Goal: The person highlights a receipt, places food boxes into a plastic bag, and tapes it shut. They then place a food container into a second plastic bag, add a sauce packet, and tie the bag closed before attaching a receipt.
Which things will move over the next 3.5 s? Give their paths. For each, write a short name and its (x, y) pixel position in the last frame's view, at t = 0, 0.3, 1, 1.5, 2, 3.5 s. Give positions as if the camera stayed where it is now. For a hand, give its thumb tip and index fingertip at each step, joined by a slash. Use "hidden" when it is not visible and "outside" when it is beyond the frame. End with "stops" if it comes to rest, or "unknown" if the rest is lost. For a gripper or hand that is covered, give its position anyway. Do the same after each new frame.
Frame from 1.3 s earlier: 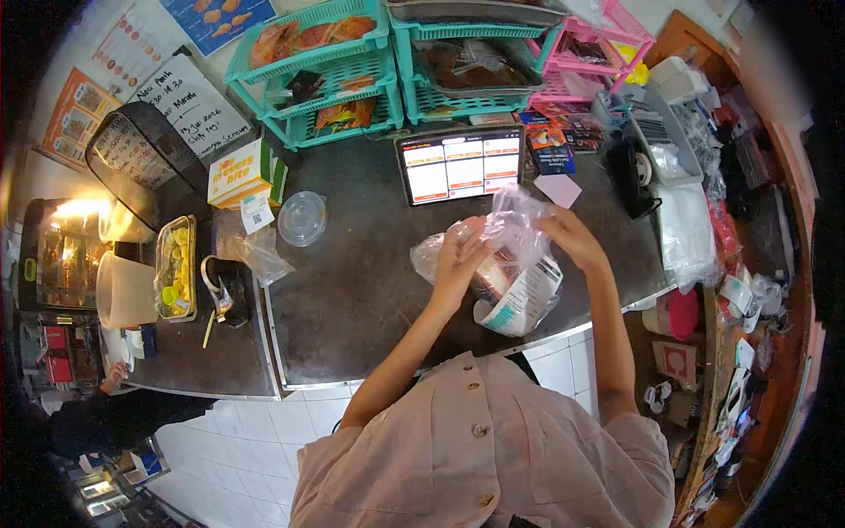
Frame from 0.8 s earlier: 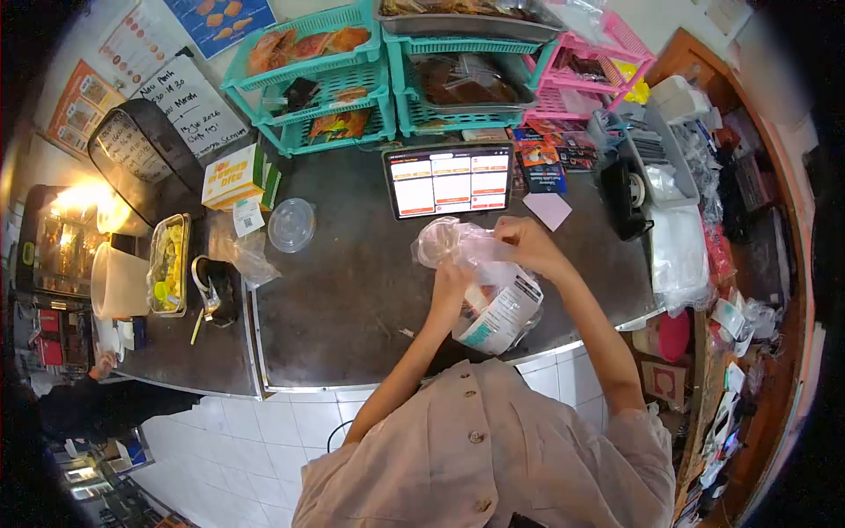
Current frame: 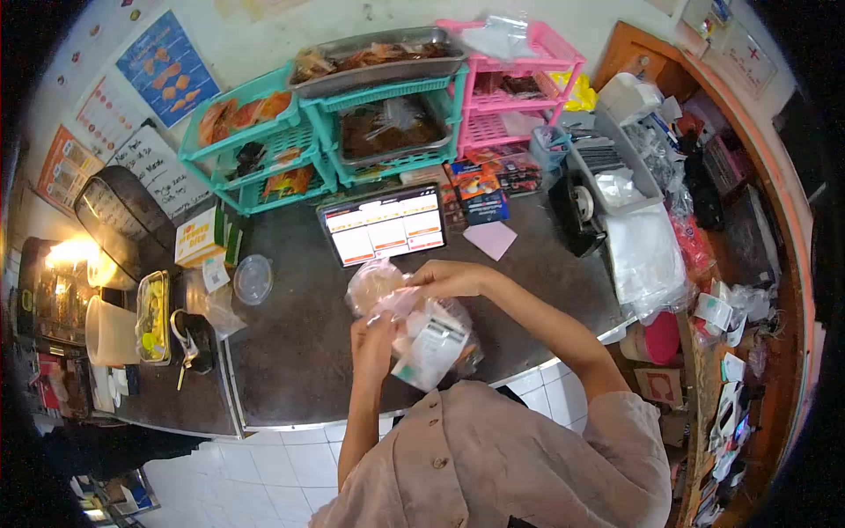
clear plastic bag of food with receipt: (426, 337) (426, 323) (412, 326) (395, 346) (384, 348) (359, 340)
left hand: (389, 318)/(396, 308) (344, 336)/(365, 303) (366, 330)/(371, 331) (363, 327)/(367, 325) (350, 333)/(354, 331) (319, 311)/(318, 306)
right hand: (420, 296)/(410, 295) (541, 145)/(540, 146) (474, 225)/(469, 226) (381, 316)/(382, 311) (373, 307)/(369, 301) (323, 306)/(322, 301)

